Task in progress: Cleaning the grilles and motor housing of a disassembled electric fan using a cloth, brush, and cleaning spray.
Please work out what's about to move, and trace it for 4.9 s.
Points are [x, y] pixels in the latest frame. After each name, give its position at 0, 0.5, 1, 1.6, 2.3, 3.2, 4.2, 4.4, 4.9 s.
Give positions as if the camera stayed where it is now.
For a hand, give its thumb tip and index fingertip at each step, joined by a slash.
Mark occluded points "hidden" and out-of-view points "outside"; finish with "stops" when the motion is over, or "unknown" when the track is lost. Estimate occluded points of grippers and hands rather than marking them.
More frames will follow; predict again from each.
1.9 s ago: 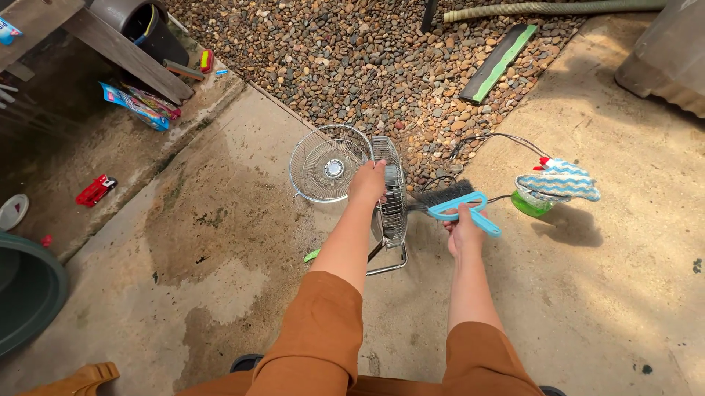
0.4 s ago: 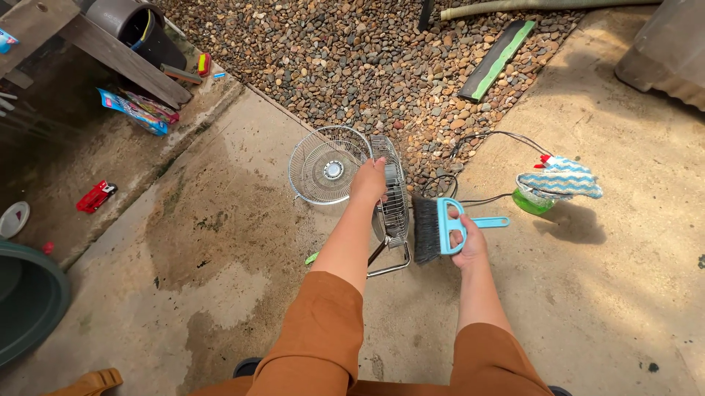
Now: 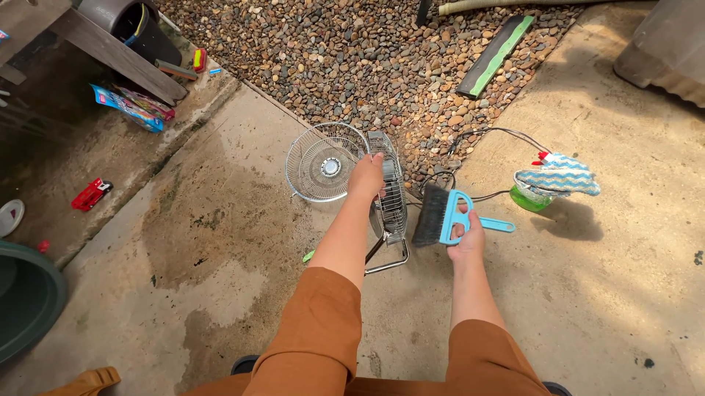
blue hand brush: [449, 217] [444, 228] [464, 208] [439, 219] [457, 203] [444, 209] [441, 190] [456, 189] [450, 190]
metal electric fan body: [390, 198] [392, 198] [389, 195] [393, 199] [390, 178] [386, 172] [385, 175] [382, 174] [380, 171]
left hand: [379, 155]/[376, 161] [382, 154]/[375, 156] [379, 151]/[375, 157] [383, 147]/[382, 159] [405, 216]/[398, 225] [392, 206]/[389, 206] [389, 205]/[392, 215] stops
right hand: [476, 212]/[464, 209] [471, 221]/[459, 219] [490, 209]/[480, 208] [439, 230]/[443, 217] [461, 214]/[472, 203] [459, 215]/[463, 206] [441, 201]/[450, 192] [460, 201]/[470, 193] [465, 199]/[470, 190]

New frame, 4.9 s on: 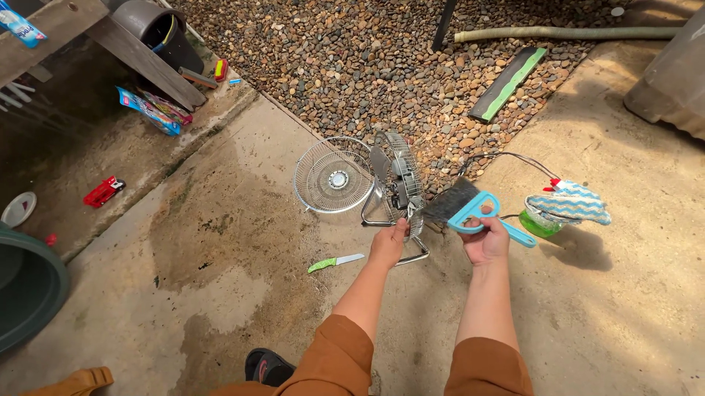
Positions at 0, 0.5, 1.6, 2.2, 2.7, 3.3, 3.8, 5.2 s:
blue hand brush: [467, 210] [446, 223] [474, 240] [456, 240] [471, 231] [420, 222] [401, 244] [403, 238]
metal electric fan body: [399, 187] [399, 187] [402, 192] [402, 190] [402, 205] [397, 249] [385, 266] [386, 271]
left hand: [403, 219]/[408, 229] [408, 216]/[407, 231] [419, 222]/[410, 243] [418, 226]/[409, 246] [416, 248]/[411, 256] [403, 311]/[403, 292] [385, 298]/[396, 288] [332, 254]/[374, 251]
right hand: [482, 219]/[487, 211] [466, 226]/[468, 217] [469, 241]/[479, 236] [466, 249]/[471, 241] [483, 239]/[489, 231] [429, 215]/[425, 214] [409, 237]/[405, 232] [402, 234]/[404, 236]

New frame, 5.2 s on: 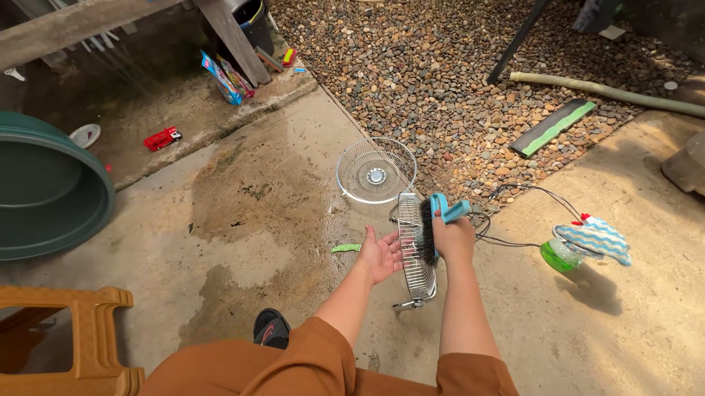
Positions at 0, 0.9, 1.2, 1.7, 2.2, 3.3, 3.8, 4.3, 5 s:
blue hand brush: [437, 220] [410, 217] [420, 216] [418, 221] [411, 233] [404, 226] [412, 227] [419, 242] [431, 258]
left hand: [368, 223]/[405, 230] [398, 235]/[408, 245] [402, 238]/[408, 248] [402, 237]/[411, 250] [411, 262]/[409, 254] [407, 273]/[406, 271] [400, 262]/[403, 261] [402, 261]/[407, 260] [378, 237]/[408, 249]
right hand: [437, 215]/[438, 219] [415, 224]/[416, 217] [433, 214]/[442, 211] [430, 217]/[443, 218] [419, 233]/[429, 236] [414, 222]/[430, 228] [423, 226]/[438, 209] [433, 244]/[449, 235] [437, 255]/[461, 259]

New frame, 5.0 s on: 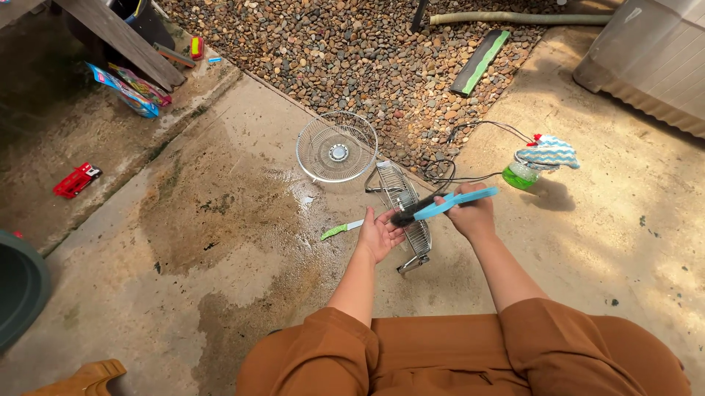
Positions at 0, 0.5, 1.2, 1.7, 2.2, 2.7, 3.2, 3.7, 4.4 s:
blue hand brush: [430, 208] [438, 208] [455, 216] [465, 211] [461, 225] [463, 211] [453, 194] [445, 190] [468, 184]
metal electric fan body: [403, 215] [405, 214] [405, 214] [404, 216] [404, 212] [403, 205] [412, 185] stops
left hand: [370, 205]/[400, 208] [396, 216]/[403, 214] [401, 215]/[409, 223] [401, 217]/[410, 225] [401, 218]/[410, 223] [403, 207]/[404, 223] [410, 163]/[415, 178] [407, 156]/[416, 177] [408, 154]/[415, 174]
right hand: [435, 203]/[457, 200] [441, 205]/[462, 200] [449, 217]/[471, 209] [461, 215]/[480, 210] [461, 227]/[478, 221] [460, 214]/[480, 210] [461, 186]/[474, 187] [450, 184]/[466, 183] [478, 176]/[490, 177]

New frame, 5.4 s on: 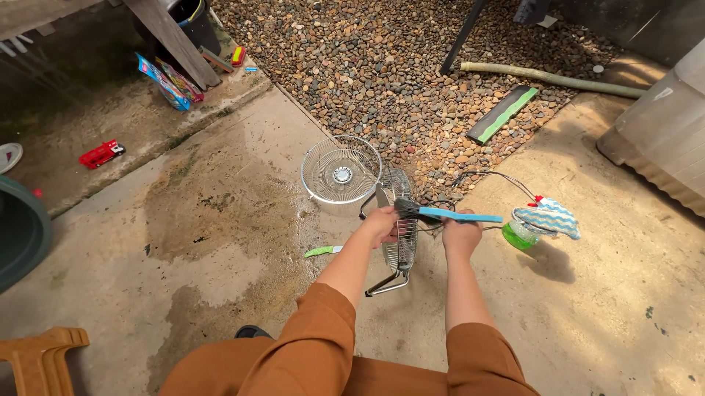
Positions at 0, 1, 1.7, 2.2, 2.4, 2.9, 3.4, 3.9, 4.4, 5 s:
blue hand brush: [430, 213] [413, 181] [374, 219] [387, 216] [389, 198] [406, 210] [423, 212] [432, 201] [438, 194] [428, 204]
metal electric fan body: [398, 229] [383, 239] [382, 244] [384, 247] [387, 245] [388, 243] [386, 243] [386, 239] stops
left hand: [400, 213]/[404, 213] [374, 223]/[361, 226] [382, 244]/[355, 217] [383, 240]/[353, 208] [389, 237]/[364, 202] [384, 237]/[363, 203] [393, 229]/[365, 198] stops
right hand: [443, 208]/[454, 222] [418, 176]/[424, 181] [383, 225]/[393, 223] [397, 225]/[405, 224] [394, 207]/[406, 207] [409, 211]/[418, 210] [422, 203]/[433, 205] [433, 191]/[446, 199] [440, 186]/[448, 195] [431, 196]/[442, 210]

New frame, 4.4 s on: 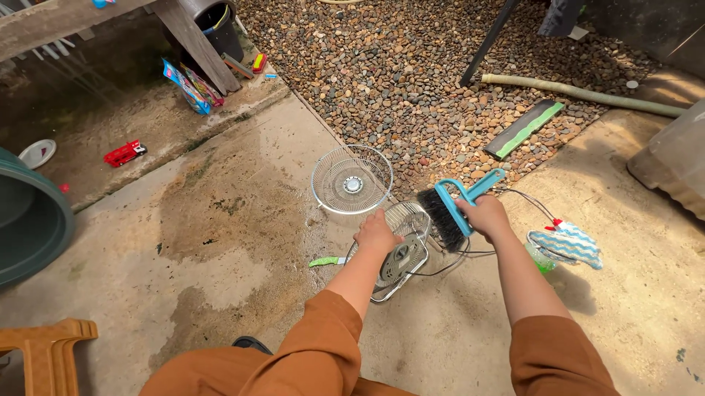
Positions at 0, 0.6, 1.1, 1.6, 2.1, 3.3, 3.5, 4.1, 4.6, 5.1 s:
blue hand brush: [453, 210] [442, 219] [454, 225] [464, 225] [469, 220] [469, 230] [455, 214] [450, 234] [459, 249] [465, 252]
right hand: [456, 201]/[464, 212] [446, 211]/[457, 226] [457, 214]/[473, 228] [468, 212]/[473, 226] [475, 208]/[477, 220] [472, 219]/[482, 230] [461, 205]/[466, 218] [459, 228]/[458, 236] [467, 242]/[464, 245] [473, 244]/[473, 248]

